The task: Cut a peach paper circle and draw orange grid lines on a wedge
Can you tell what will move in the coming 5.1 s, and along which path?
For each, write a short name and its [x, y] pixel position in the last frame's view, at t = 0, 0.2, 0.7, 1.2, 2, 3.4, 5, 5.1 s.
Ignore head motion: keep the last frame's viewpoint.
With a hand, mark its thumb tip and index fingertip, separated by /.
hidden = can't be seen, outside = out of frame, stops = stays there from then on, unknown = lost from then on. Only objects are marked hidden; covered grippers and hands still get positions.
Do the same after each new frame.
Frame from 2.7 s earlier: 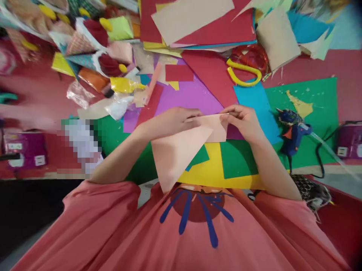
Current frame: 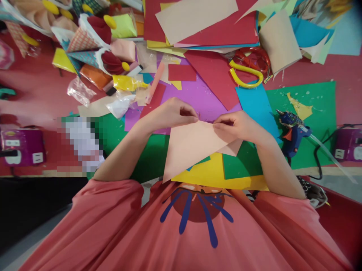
peach paper sheet: [195, 145] [195, 144] [196, 142] [196, 141] [194, 138] [190, 119] [198, 133] [198, 126]
left hand: [197, 120]/[196, 122] [198, 119]/[197, 120] [196, 116]/[196, 117] [197, 113]/[195, 115] [192, 108]/[189, 108] [156, 83]/[157, 87] unknown
right hand: [213, 126]/[211, 130] [210, 126]/[210, 130] [207, 123]/[207, 128] [207, 121]/[208, 126] [214, 123]/[217, 129] [249, 111]/[237, 106] [234, 133]/[230, 139] [237, 133]/[232, 141]

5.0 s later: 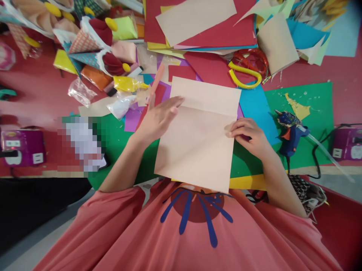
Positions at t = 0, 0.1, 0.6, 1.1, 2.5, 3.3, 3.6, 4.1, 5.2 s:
peach paper sheet: [198, 133] [197, 127] [203, 126] [204, 121] [208, 119] stops
white marker pen: [135, 72] [135, 72] hidden hidden hidden hidden [205, 102] [218, 148] [235, 136]
black marker cap: hidden hidden hidden hidden hidden hidden [231, 106] [209, 145] [154, 114]
right hand: [234, 133]/[230, 139] [236, 133]/[232, 141] [208, 134]/[207, 115] [212, 132]/[214, 112] [197, 140]/[201, 111] [207, 124]/[204, 105] [214, 128]/[208, 114] [209, 149]/[214, 163] [234, 139]/[225, 130]

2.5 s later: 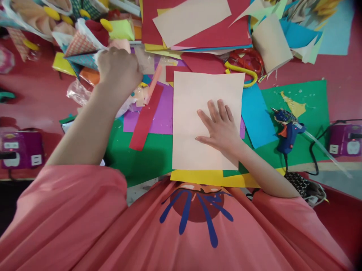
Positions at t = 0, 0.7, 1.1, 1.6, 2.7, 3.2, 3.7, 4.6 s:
white marker pen: hidden hidden [200, 97] [215, 145] [231, 133] [268, 113] [237, 93] [240, 95]
black marker cap: hidden hidden [227, 103] [207, 143] [152, 114] [138, 108] stops
right hand: [196, 139]/[199, 110] [205, 123]/[202, 104] [211, 126]/[205, 113] [207, 147]/[212, 162] [232, 137]/[223, 128] [255, 105]/[255, 106] [239, 80]/[223, 79] [230, 90]/[230, 93]

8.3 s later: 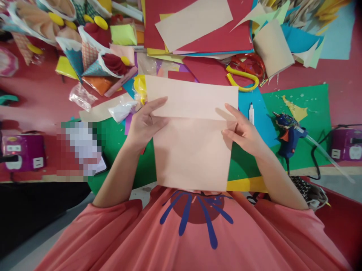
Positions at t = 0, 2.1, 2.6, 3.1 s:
peach paper sheet: [192, 134] [170, 117] [172, 119] [173, 121]
yellow and red handled scissors: [244, 74] hidden [253, 159] [253, 159]
left hand: [171, 121]/[163, 95] [149, 96]/[152, 74] [154, 97]/[161, 77] [157, 98]/[164, 78]

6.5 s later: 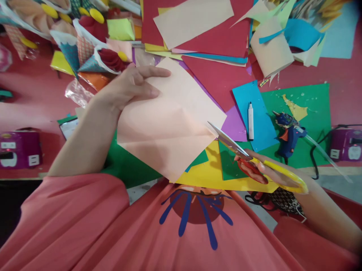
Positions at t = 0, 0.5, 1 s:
left hand: [158, 97]/[163, 74] [159, 97]/[164, 75] [167, 100]/[172, 81]

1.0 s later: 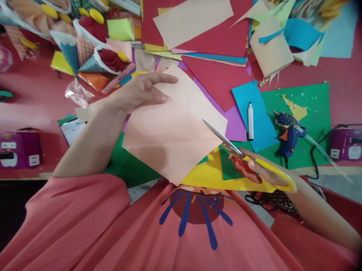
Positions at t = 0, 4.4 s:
peach paper sheet: [174, 125] [190, 128]
left hand: [167, 101]/[172, 81] [193, 114]/[204, 93]

